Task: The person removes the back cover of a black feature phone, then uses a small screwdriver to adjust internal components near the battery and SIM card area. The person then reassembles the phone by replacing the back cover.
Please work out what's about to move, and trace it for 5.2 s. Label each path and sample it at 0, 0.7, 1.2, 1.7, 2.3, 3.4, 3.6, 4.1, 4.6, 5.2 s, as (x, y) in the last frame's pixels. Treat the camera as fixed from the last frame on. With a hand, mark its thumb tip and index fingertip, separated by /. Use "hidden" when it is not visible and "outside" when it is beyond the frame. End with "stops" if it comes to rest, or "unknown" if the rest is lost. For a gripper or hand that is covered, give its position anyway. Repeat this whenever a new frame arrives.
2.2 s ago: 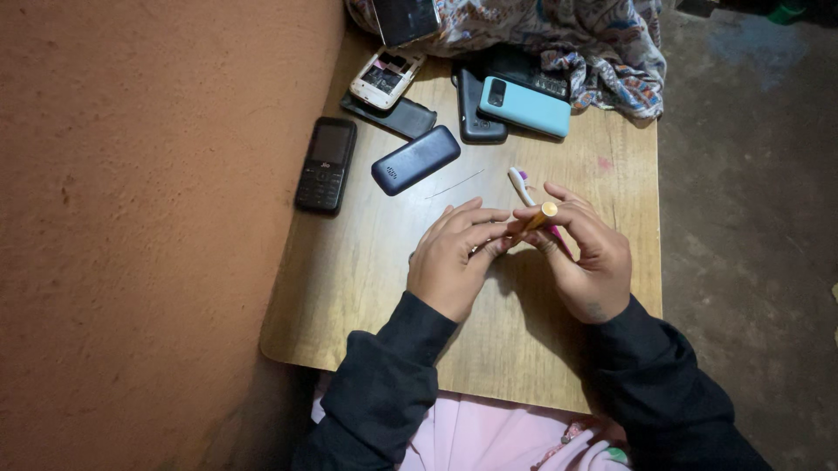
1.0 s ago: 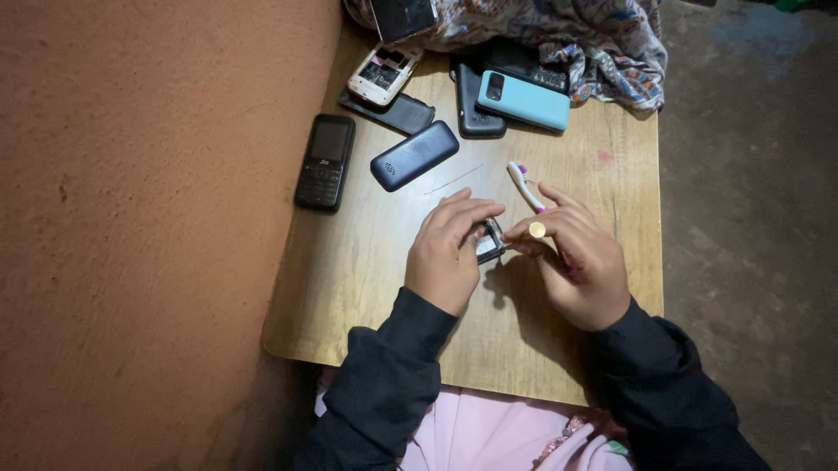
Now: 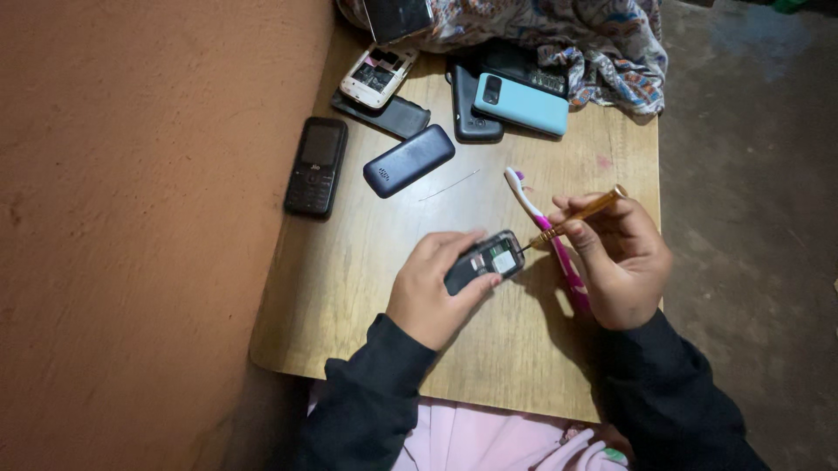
black feature phone with open back: (483, 263) (474, 259) (470, 253) (466, 253) (463, 251) (459, 249) (459, 249) (460, 248) (463, 245) (469, 241)
small gold screwdriver: (575, 218) (610, 207) (619, 216) (607, 218) (601, 217) (588, 217) (589, 217) (592, 215) (605, 229) (609, 226)
left hand: (493, 280)/(480, 235) (461, 246)/(474, 232) (461, 242)/(471, 223) (457, 244)/(468, 221) (456, 242)/(468, 218) (450, 242)/(469, 219) (450, 243)/(470, 219) (451, 246)/(469, 215) (456, 247)/(471, 214) (483, 267)/(462, 196)
right hand: (574, 223)/(577, 205) (618, 201)/(618, 197) (630, 212)/(629, 212) (616, 216)/(614, 214) (610, 214)/(612, 214) (593, 210)/(597, 209) (593, 210)/(598, 209) (597, 209)/(599, 207) (618, 222)/(616, 216) (619, 222)/(621, 211)

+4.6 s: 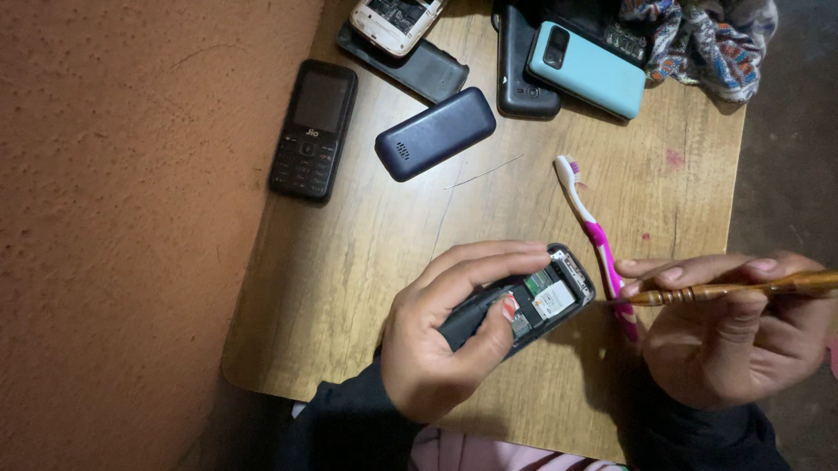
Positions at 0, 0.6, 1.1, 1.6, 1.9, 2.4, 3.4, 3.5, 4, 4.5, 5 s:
black feature phone with open back: (519, 304) (527, 296) (533, 303) (533, 304) (533, 306) (525, 300) (537, 310) (538, 310) (541, 315) (542, 305) (533, 302)
small gold screwdriver: (720, 292) (731, 292) (726, 273) (727, 277) (725, 276) (711, 270) (719, 281) (720, 283) (725, 295) (724, 284) (721, 281)
left hand: (507, 302)/(537, 259) (552, 348)/(519, 222) (548, 341)/(531, 231) (544, 344)/(542, 246) (550, 343)/(547, 247) (538, 339)/(535, 239) (544, 343)/(545, 253) (544, 343)/(545, 250) (549, 352)/(548, 256) (549, 334)/(515, 211) (543, 330)/(469, 203)
right hand: (747, 290)/(738, 276) (755, 293)/(751, 272) (745, 271)/(732, 258) (736, 280)/(730, 267) (736, 277)/(727, 262) (730, 265)/(721, 259) (724, 276)/(738, 271) (724, 277)/(732, 275) (729, 295)/(762, 292) (723, 285)/(738, 286) (727, 282)/(747, 272)

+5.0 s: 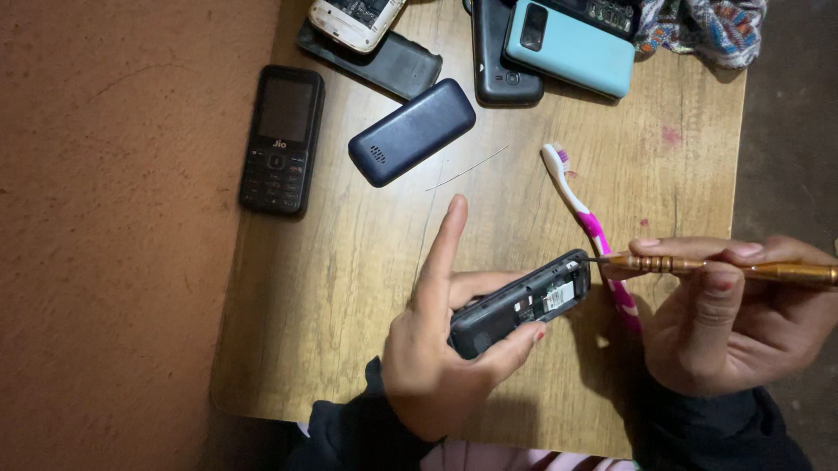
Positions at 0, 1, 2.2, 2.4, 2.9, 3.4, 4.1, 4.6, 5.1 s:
black feature phone with open back: (520, 305) (511, 324) (516, 331) (513, 325) (501, 298) (493, 287) (505, 301) (506, 307) (509, 309)
small gold screwdriver: (719, 268) (734, 313) (735, 311) (735, 313) (611, 262) (601, 244) (579, 247) (599, 257) (609, 262)
left hand: (532, 334)/(445, 201) (499, 332)/(468, 212) (500, 343)/(474, 221) (498, 341)/(471, 219) (514, 337)/(434, 199) (523, 350)/(407, 227) (531, 376)/(434, 243) (522, 373)/(468, 266) (520, 375)/(469, 271)
right hand: (725, 270)/(746, 257) (790, 329)/(782, 288) (775, 322)/(769, 287) (771, 321)/(768, 285) (582, 264)/(590, 243) (577, 251)/(584, 234) (564, 263)/(556, 242) (576, 266)/(576, 255) (583, 270)/(587, 258)

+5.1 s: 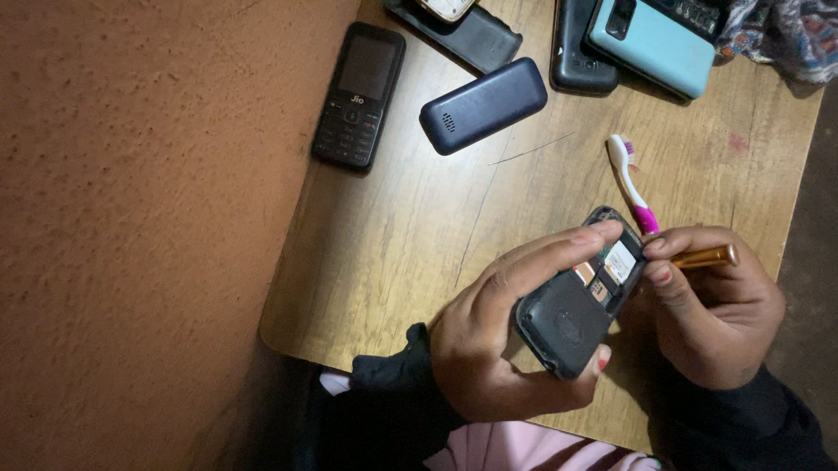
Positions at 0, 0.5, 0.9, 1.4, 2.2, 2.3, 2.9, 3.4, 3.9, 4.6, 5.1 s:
black feature phone with open back: (581, 292) (589, 285) (589, 286) (575, 270) (588, 325) (591, 327) (592, 336) (587, 323) (598, 288) (606, 312) (625, 323)
small gold screwdriver: (691, 259) (708, 263) (720, 270) (708, 220) (708, 162) (690, 165) (669, 193) (689, 190) stops
left hand: (599, 353)/(572, 241) (593, 353)/(577, 249) (587, 354)/(571, 245) (564, 330)/(543, 228) (565, 386)/(554, 273) (567, 392)/(558, 276) (570, 401)/(562, 294) (567, 389)/(558, 279) (587, 364)/(528, 204) (588, 372)/(556, 243) (588, 390)/(600, 311)
right hand: (656, 265)/(661, 254) (669, 262)/(680, 252) (680, 267)/(687, 267) (684, 224)/(690, 206) (670, 228)/(668, 211) (669, 235)/(659, 221) (693, 261)/(680, 230) (787, 403)/(831, 364) (808, 411)/outside outside (678, 354)/(684, 272)

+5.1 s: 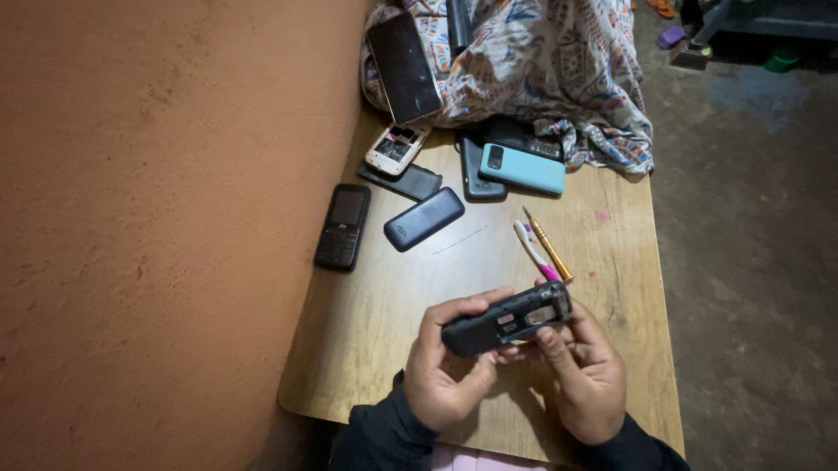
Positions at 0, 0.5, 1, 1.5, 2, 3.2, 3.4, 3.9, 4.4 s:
black feature phone with open back: (507, 319) (512, 328) (473, 311) (476, 306) (474, 308) (497, 325) (492, 327) (489, 330) (489, 335)
left hand: (489, 358)/(478, 305) (517, 363)/(496, 280) (469, 319)/(458, 272) (493, 350)/(462, 267) (491, 349)/(460, 266) (497, 355)/(491, 290) (485, 350)/(484, 287) (485, 356)/(489, 305) (484, 363)/(489, 310)
right hand: (547, 336)/(544, 291) (528, 357)/(535, 327) (507, 363)/(499, 325) (511, 359)/(503, 320) (514, 360)/(500, 319) (518, 353)/(511, 311) stops

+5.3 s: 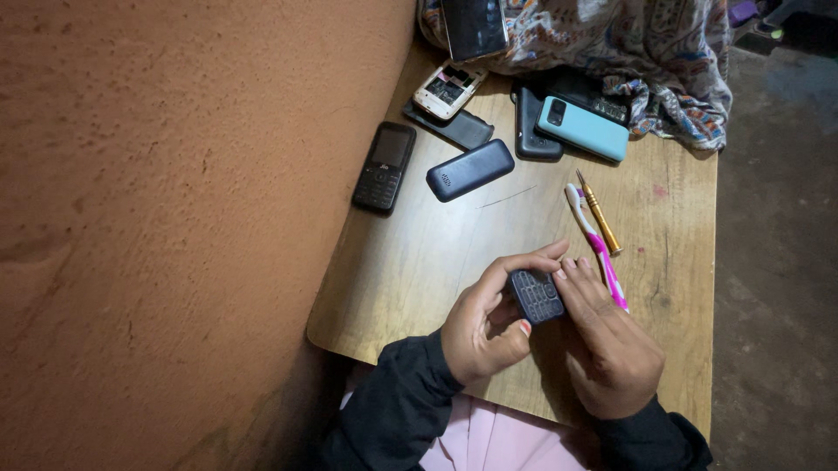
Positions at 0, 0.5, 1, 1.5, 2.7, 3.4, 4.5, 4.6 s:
black feature phone with open back: (537, 296) (528, 292) (529, 285) (525, 288) (518, 285) (519, 278) (516, 269) (516, 269)
left hand: (529, 328)/(550, 259) (527, 315)/(531, 249) (520, 314)/(522, 237) (518, 312)/(517, 241) (519, 311)/(515, 248) (534, 314)/(517, 228) (531, 309)/(502, 210) (529, 308)/(503, 209)
right hand: (562, 321)/(561, 273) (549, 318)/(550, 272) (543, 313)/(546, 274) (537, 316)/(539, 275) (532, 317)/(534, 276) (538, 319)/(537, 279) (541, 317)/(541, 285) (540, 317)/(542, 286)

